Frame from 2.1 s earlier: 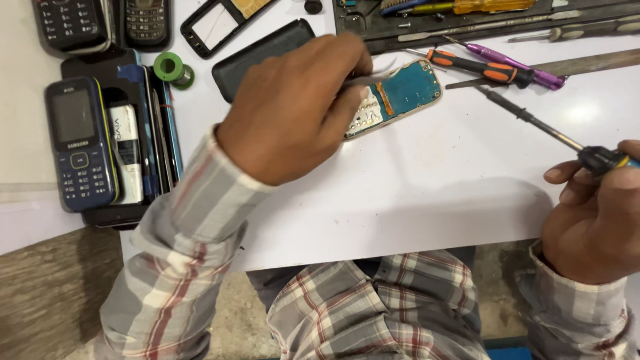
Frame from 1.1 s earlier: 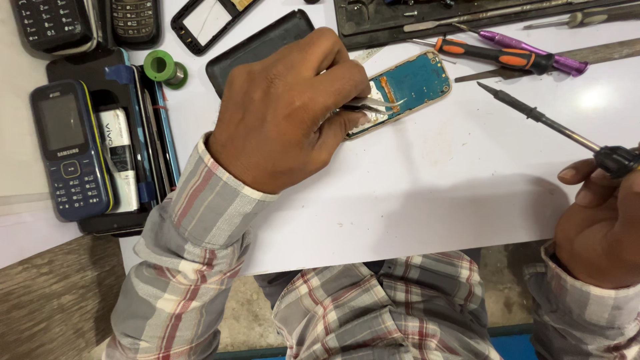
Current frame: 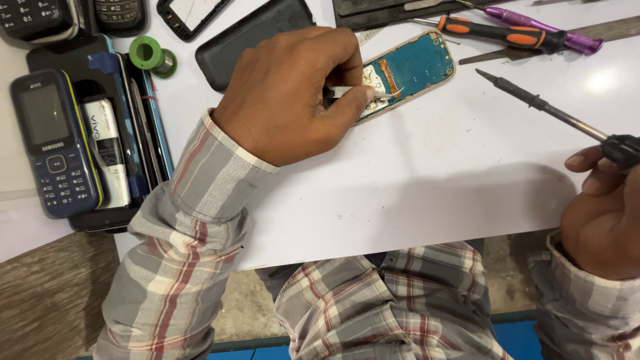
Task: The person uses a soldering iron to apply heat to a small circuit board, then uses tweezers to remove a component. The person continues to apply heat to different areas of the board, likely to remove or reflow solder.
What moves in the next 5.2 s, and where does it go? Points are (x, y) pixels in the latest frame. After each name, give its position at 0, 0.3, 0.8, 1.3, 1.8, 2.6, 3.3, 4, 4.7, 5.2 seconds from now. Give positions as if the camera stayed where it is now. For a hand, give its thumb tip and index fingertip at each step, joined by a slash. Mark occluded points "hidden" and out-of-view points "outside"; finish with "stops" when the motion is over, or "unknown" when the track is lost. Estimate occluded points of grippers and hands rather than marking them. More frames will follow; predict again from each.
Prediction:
soldering iron with blue and yellow handle: (620, 151) (614, 151) (618, 152) (621, 156) (610, 152) (574, 135) (539, 161) (521, 165) stops
curved metal tweezers: (350, 92) (354, 93) (363, 69) (350, 96) (357, 107) (366, 111) (356, 117) stops
opened phone with teal circuit board: (392, 78) (393, 76) (387, 73) (388, 73) (388, 73) (393, 74) (390, 91) stops
left hand: (362, 96)/(344, 87) (366, 106)/(351, 76) (355, 82)/(362, 44) (342, 110)/(337, 111) (360, 111)/(352, 110) (367, 115)/(361, 111) (348, 120)/(352, 118) (346, 125)/(349, 125) stops
right hand: (633, 172)/(628, 156) (635, 174)/(632, 156) (637, 176)/(635, 157) (636, 179)/(634, 158) (629, 175)/(628, 154) (583, 170)/(606, 134) (548, 184)/(578, 152) (522, 180)/(558, 161) (522, 182)/(556, 164) (530, 180)/(560, 161)

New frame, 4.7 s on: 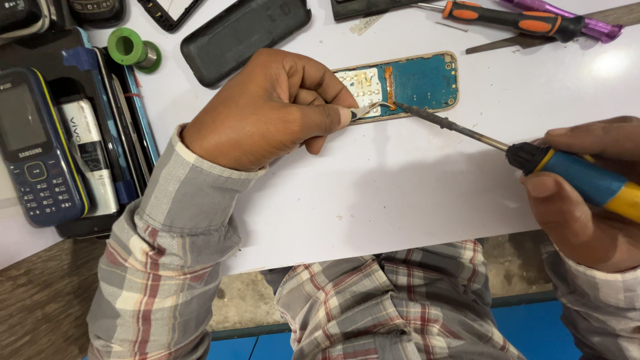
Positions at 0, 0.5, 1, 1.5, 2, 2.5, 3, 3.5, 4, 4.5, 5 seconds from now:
soldering iron with blue and yellow handle: (525, 157) (528, 156) (528, 154) (533, 149) (534, 144) (536, 143) (528, 141) (526, 143) (525, 143) (528, 142) (523, 146)
curved metal tweezers: (352, 115) (352, 113) (354, 112) (358, 111) (362, 108) stops
left hand: (345, 118)/(349, 118) (344, 117)/(348, 118) (347, 116)/(350, 117) (350, 114)/(355, 115) (353, 113)/(359, 111) (352, 112)/(357, 109) (350, 110)/(355, 107) (348, 109)/(353, 108) (351, 108)/(353, 109) stops
right hand: (526, 173)/(562, 154) (534, 171)/(565, 150) (529, 167)/(565, 149) (542, 163)/(572, 148) (549, 156)/(574, 142) (550, 154)/(576, 139) (540, 153)/(572, 139) (541, 152)/(569, 139) (540, 153)/(570, 138) (543, 152)/(572, 137) (532, 155)/(566, 139)

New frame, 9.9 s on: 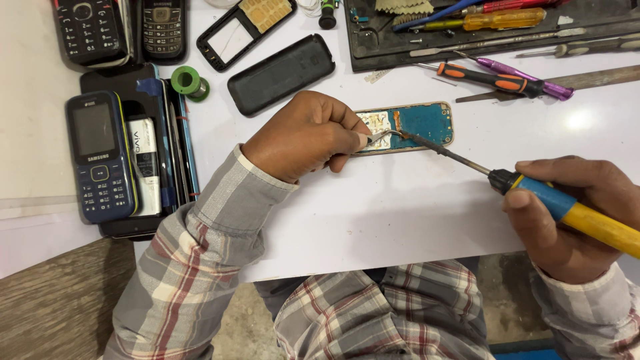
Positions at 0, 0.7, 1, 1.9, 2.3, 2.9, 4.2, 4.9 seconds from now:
soldering iron with blue and yellow handle: (503, 181) (501, 179) (503, 179) (499, 176) (500, 175) (505, 175) (507, 176) (526, 169)
curved metal tweezers: (368, 140) (368, 137) (369, 138) (369, 136) (369, 136) (371, 135) (371, 135) (364, 100)
left hand: (359, 141)/(363, 144) (361, 139)/(360, 144) (362, 142)/(363, 144) (363, 139)/(364, 139) (363, 139)/(364, 139) (364, 136)/(365, 139) (364, 138)/(365, 138) (370, 98)/(373, 91)
right hand: (511, 187)/(538, 179) (508, 186)/(534, 173) (511, 185)/(537, 174) (508, 181)/(530, 167) (509, 181)/(529, 168) (513, 179)/(539, 170) (518, 179)/(543, 174) (537, 175)/(562, 163)

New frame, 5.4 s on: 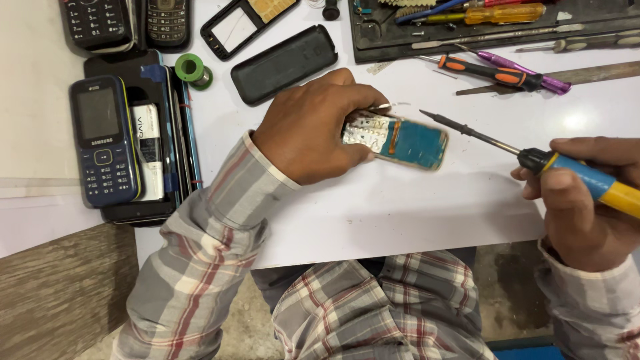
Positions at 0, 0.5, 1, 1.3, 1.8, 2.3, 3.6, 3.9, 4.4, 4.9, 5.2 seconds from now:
soldering iron with blue and yellow handle: (535, 160) (518, 177) (508, 181) (505, 182) (503, 183) (510, 184) (514, 183) (517, 179) (534, 174) (532, 175) (513, 186)
curved metal tweezers: (368, 110) (376, 107) (376, 115) (377, 119) (378, 119) (376, 124) (364, 113) (323, 67) (309, 93) stops
black phone back cover: (284, 65) (284, 65) (284, 65) (284, 65) (284, 65) (284, 65) (284, 65) (279, 58) stops
left hand: (368, 153)/(381, 105) (383, 154)/(377, 117) (383, 143)/(373, 123) (383, 141)/(374, 126) (389, 133)/(381, 123) (390, 137)/(380, 127) (386, 138)/(379, 115) (326, 80)/(321, 59) (399, 146)/(383, 127) (398, 157)/(390, 148) (391, 154)/(384, 148)
right hand: (556, 168)/(568, 157) (528, 185)/(556, 171) (514, 191)/(547, 169) (510, 192)/(544, 169) (509, 194)/(539, 170) (517, 195)/(548, 173) (522, 190)/(555, 178) (525, 186)/(555, 175) (540, 189)/(566, 177) (536, 191)/(563, 177) (521, 195)/(554, 180)

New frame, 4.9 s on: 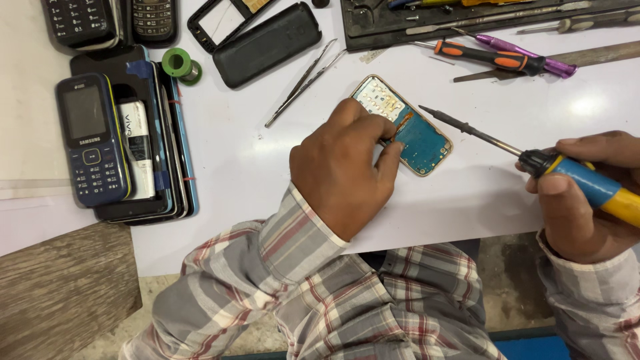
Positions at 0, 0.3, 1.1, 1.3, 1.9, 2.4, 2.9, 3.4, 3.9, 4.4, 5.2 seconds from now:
soldering iron with blue and yellow handle: (537, 163) (517, 175) (519, 176) (555, 161) (542, 175) (556, 179) (532, 205) (528, 208) (527, 210) (524, 211) (536, 207)
opened phone with teal circuit board: (401, 125) (401, 125) (401, 122) (402, 121) (406, 144) (412, 146) stops
left hand: (397, 149)/(389, 139) (390, 146)/(383, 140) (382, 139)/(381, 127) (378, 133)/(399, 95) (387, 149)/(388, 124) (406, 147)/(401, 134) (400, 143)/(399, 125) (399, 142)/(399, 126) (404, 142)/(398, 130) (403, 141)/(397, 131) (403, 147)/(400, 130)
right hand: (542, 180)/(570, 165) (526, 184)/(560, 168) (526, 184)/(560, 169) (562, 180)/(582, 160) (555, 185)/(575, 173) (571, 194)/(587, 178) (543, 209)/(568, 199) (541, 207)/(563, 200) (538, 211)/(561, 203) (539, 211)/(561, 202) (550, 214)/(569, 202)

